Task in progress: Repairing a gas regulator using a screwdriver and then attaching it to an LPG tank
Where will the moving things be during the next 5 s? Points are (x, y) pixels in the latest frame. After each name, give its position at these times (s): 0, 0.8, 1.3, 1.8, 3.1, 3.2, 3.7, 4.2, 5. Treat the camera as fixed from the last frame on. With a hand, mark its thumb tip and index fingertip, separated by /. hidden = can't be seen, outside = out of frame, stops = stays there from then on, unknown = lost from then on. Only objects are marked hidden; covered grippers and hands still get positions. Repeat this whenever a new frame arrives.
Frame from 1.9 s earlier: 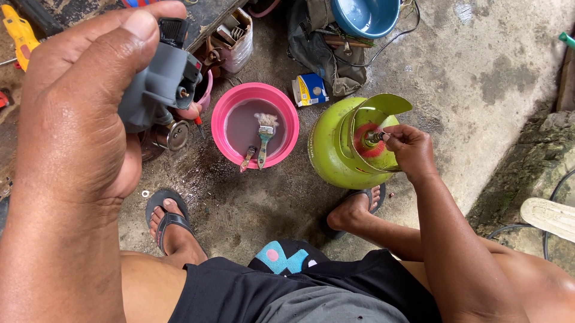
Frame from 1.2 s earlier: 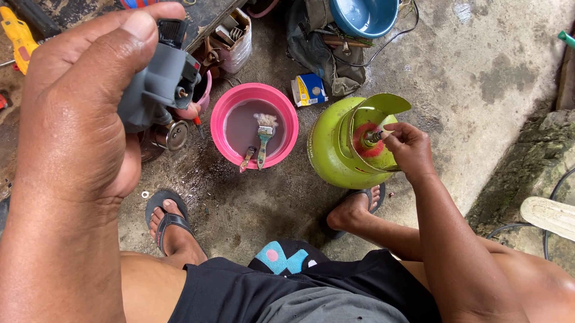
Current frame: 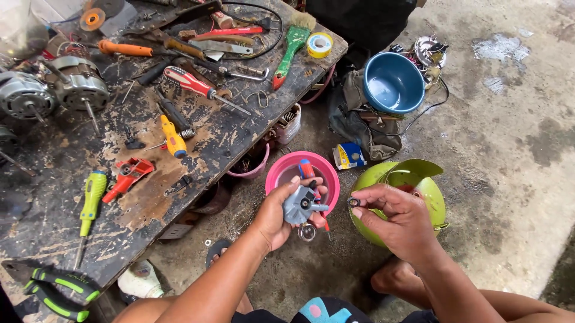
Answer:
grey gas regulator: (302, 205) (305, 217) (310, 221) (311, 221) (313, 223) (311, 217) (318, 217) (320, 218) (315, 223)
red and blue screwdriver: (312, 182) (322, 192) (325, 190) (326, 189) (334, 192) (332, 187) (339, 196) (344, 192) (384, 223)
small black rubber seal ring: (354, 203) (332, 218) (318, 221) (315, 220) (316, 224) (315, 217) hidden hidden hidden
left hand: (297, 178)/(320, 179) (304, 190)/(332, 193) (310, 190)/(336, 197) (311, 190)/(339, 198) (316, 195)/(344, 201) (310, 191)/(342, 192) (311, 193)/(343, 187) (315, 193)/(347, 184) (308, 191)/(347, 201)
right hand: (352, 214)/(353, 195) (332, 228)/(330, 214) (320, 229)/(320, 219) (324, 224)/(319, 216) (323, 232)/(319, 225) (320, 232)/(319, 222) (348, 211)/(345, 201) (343, 231)/(340, 224) (347, 245)/(328, 222)

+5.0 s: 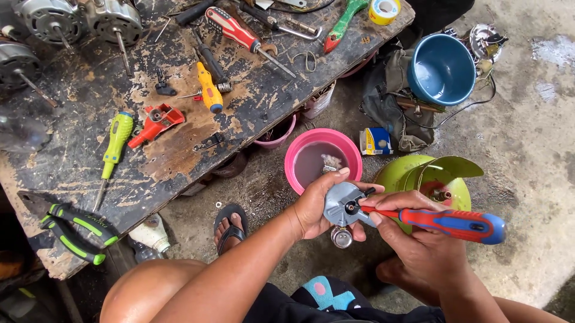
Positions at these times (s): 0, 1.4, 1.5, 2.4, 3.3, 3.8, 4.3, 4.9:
red and blue screwdriver: (431, 220) (422, 221) (422, 220) (415, 229) (415, 237) (419, 230) (418, 239) (498, 242)
right hand: (382, 235)/(367, 208) (374, 222)/(371, 214) (381, 244)/(369, 218) (368, 223)/(369, 221) (364, 220)/(367, 223) (373, 235)/(370, 215) (369, 217)/(373, 219) (429, 217)/(432, 214)

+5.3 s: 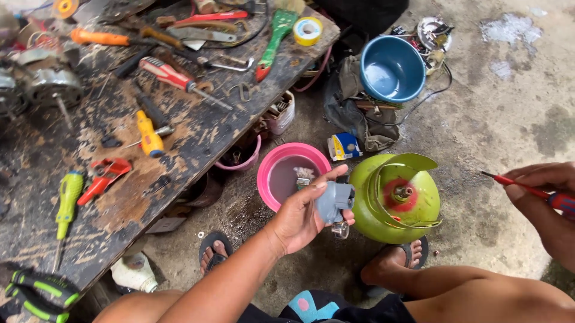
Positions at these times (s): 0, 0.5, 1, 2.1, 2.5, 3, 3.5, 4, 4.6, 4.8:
grey gas regulator: (334, 203) (423, 195) (414, 195) hidden hidden hidden hidden (422, 158) (421, 170) (420, 174)
red and blue screwdriver: (548, 197) (488, 223) (463, 223) (442, 229) (445, 225) stops
left hand: (326, 186)/(346, 168) (442, 207)/(433, 171) (423, 211)/(417, 169) (449, 200)/(437, 185) (462, 195)/(462, 167) (466, 191)/(462, 152) (463, 193)/(457, 148) (467, 197)/(468, 157) (466, 190)/(460, 153) (467, 188)/(453, 153)
right hand: (512, 187)/(520, 184) (465, 206)/(457, 193) (440, 200)/(434, 193) (418, 213)/(415, 216) (422, 209)/(419, 207) (424, 209)/(416, 206) (425, 210)/(420, 197) (426, 204)/(417, 199) (424, 205)/(416, 201) (423, 207)/(415, 204)

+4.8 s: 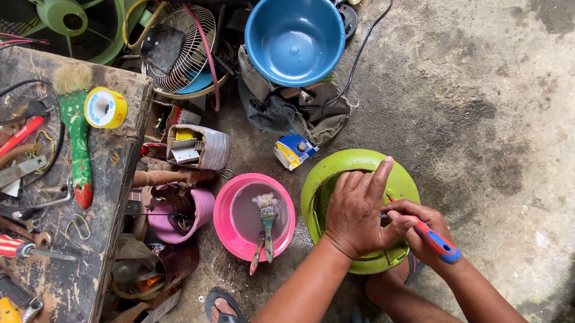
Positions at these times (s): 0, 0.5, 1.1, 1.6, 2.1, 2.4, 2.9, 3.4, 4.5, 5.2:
grey gas regulator: (355, 206) (362, 214) (366, 215) (365, 212) (364, 213) (364, 215) (364, 217) (362, 218) (304, 242) outside
red and blue screwdriver: (427, 233) (422, 226) (400, 221) (400, 216) (400, 217) (417, 209) (422, 194) (401, 196) (478, 222) outside
left hand: (414, 221)/(388, 159) (359, 240)/(378, 162) (354, 234)/(389, 165) (359, 234)/(380, 167) (360, 236)/(376, 170) (361, 238)/(374, 165) (360, 238)/(375, 166) (358, 239)/(373, 166) (297, 240)/(317, 212) outside
right hand: (392, 216)/(382, 214) (382, 219)/(380, 208) (362, 219)/(361, 216) (363, 215)/(364, 216) (364, 217)/(361, 210) (386, 199)/(372, 197) (399, 196)/(394, 200) (383, 213)/(381, 206) (433, 235)/(397, 233) outside

